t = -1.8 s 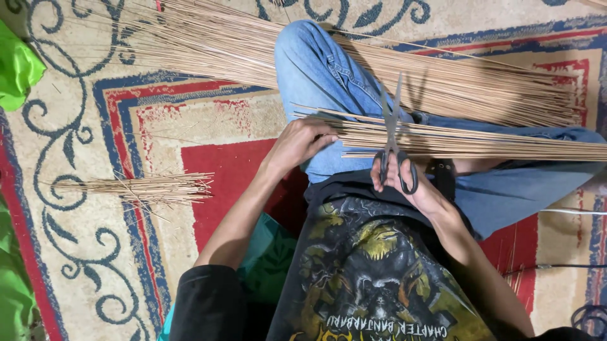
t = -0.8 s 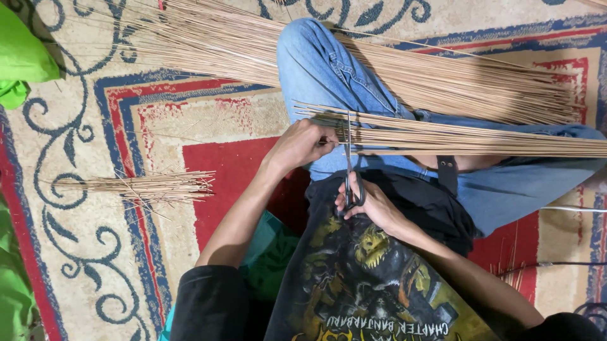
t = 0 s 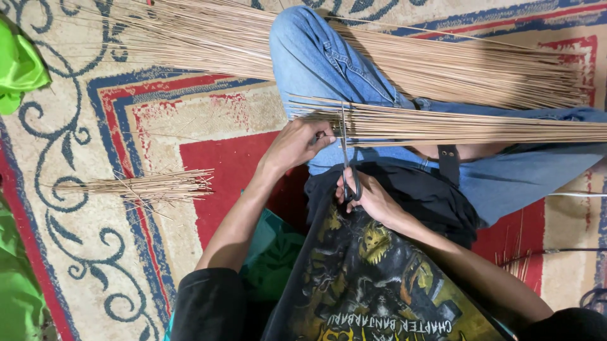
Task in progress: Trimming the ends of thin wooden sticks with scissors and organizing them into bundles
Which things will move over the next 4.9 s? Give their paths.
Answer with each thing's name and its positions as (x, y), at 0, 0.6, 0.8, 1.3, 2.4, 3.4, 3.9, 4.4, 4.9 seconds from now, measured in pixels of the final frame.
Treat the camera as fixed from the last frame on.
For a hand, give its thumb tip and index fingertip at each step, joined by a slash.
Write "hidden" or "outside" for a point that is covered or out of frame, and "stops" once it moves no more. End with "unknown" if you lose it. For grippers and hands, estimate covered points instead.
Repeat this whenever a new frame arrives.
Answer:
black-handled scissors: (346, 163) (347, 167) (348, 170) (394, 155) outside stops
long bundle of thin wooden sticks: (474, 128) (479, 129) (479, 129) (465, 133) (465, 133) (465, 133) (507, 128) (522, 122) (517, 107)
left hand: (331, 142)/(329, 142) (333, 140)/(330, 140) (332, 141)/(329, 139) (322, 126)/(323, 125) outside outside (403, 154)/(421, 103) (423, 105)/(409, 99) (432, 82)/(431, 67)
right hand: (347, 168)/(337, 187) (343, 178)/(340, 193) (345, 181)/(341, 197) (415, 160)/(391, 187) outside (352, 13)/(351, 11) (445, 144)/(443, 108) (472, 109)/(469, 113) (477, 95)/(475, 94)

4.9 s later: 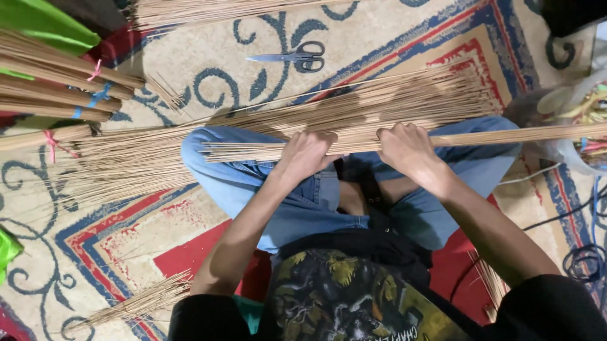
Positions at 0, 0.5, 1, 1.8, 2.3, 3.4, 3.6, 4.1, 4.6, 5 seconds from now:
black-handled scissors: (292, 57) (292, 57) (292, 57) (292, 57) (292, 57) (288, 73) (282, 123) (288, 187) (286, 211) (285, 227)
long bundle of thin wooden sticks: (427, 141) (404, 141) (394, 140) (397, 149) (404, 148) (404, 148) (404, 148) (394, 145) (385, 150) (381, 150)
left hand: (338, 157)/(332, 143) (333, 165)/(325, 149) (311, 167)/(299, 131) (276, 149)/(273, 145) (262, 97)/(263, 97) (229, 83)/(226, 70) (221, 146)/(216, 138) (245, 179)/(245, 177) (237, 181)/(242, 183) (238, 185)/(238, 191)
right hand: (385, 147)/(386, 141) (363, 157)/(357, 137) (317, 165)/(323, 135) (311, 181)/(315, 155) (304, 108)/(299, 104) (290, 102)/(291, 97) (293, 131)/(279, 147) (305, 193)/(283, 206) (295, 226)/(285, 227) (299, 235)/(292, 242)

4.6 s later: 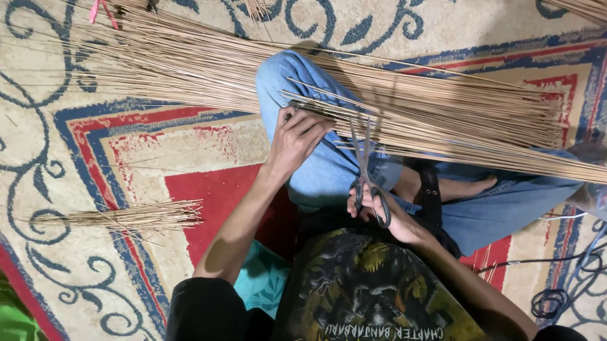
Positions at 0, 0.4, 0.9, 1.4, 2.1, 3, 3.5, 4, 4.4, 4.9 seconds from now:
black-handled scissors: (364, 176) (350, 191) (344, 165) (340, 162) (340, 162) (342, 169) (343, 167) (372, 157) (387, 112) outside
short wooden stick piece: hidden hidden hidden hidden hidden hidden hidden (317, 121) (311, 125) (251, 24)
left hand: (330, 127)/(332, 130) (333, 131)/(326, 138) (332, 137)/(333, 139) (331, 134)/(334, 135) (330, 134)/(333, 135) (328, 137)/(333, 137) (334, 146)/(338, 148) (319, 117)/(322, 113) (314, 109)/(320, 113) outside
right hand: (374, 194)/(347, 191) (364, 204)/(345, 209) (346, 180)/(330, 184) (340, 179)/(328, 183) (339, 177)/(327, 182) (336, 185)/(335, 191) (331, 185)/(339, 193) (371, 176)/(352, 177) (386, 137)/(364, 132) (340, 25)/(350, 32)

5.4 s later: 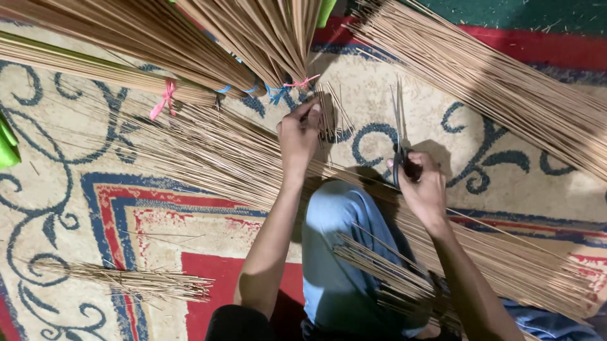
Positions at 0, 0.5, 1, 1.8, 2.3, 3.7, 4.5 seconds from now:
black-handled scissors: (398, 142) (436, 181) (479, 272) (452, 298) (448, 309) (443, 315) (434, 340)
long bundle of thin wooden sticks: (417, 292) (417, 292) outside outside outside outside outside
left hand: (319, 111)/(321, 104) (372, 185)/(362, 189) (389, 302)/(388, 302) (384, 316)/(385, 312) (390, 321)/(388, 314) (381, 297)/(378, 293) (384, 327)/(375, 324)
right hand: (392, 163)/(408, 157) (434, 205)/(443, 193) (466, 291)/(461, 287) (440, 320)/(446, 312) (439, 333)/(445, 324) (431, 336)/(437, 328) outside

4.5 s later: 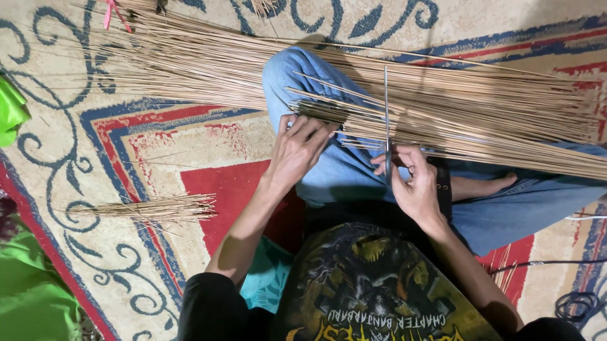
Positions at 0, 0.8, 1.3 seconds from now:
black-handled scissors: (388, 140) (362, 203) (360, 202)
right hand: (386, 162)/(386, 152) (372, 220)/(361, 225) (366, 220)/(352, 220)

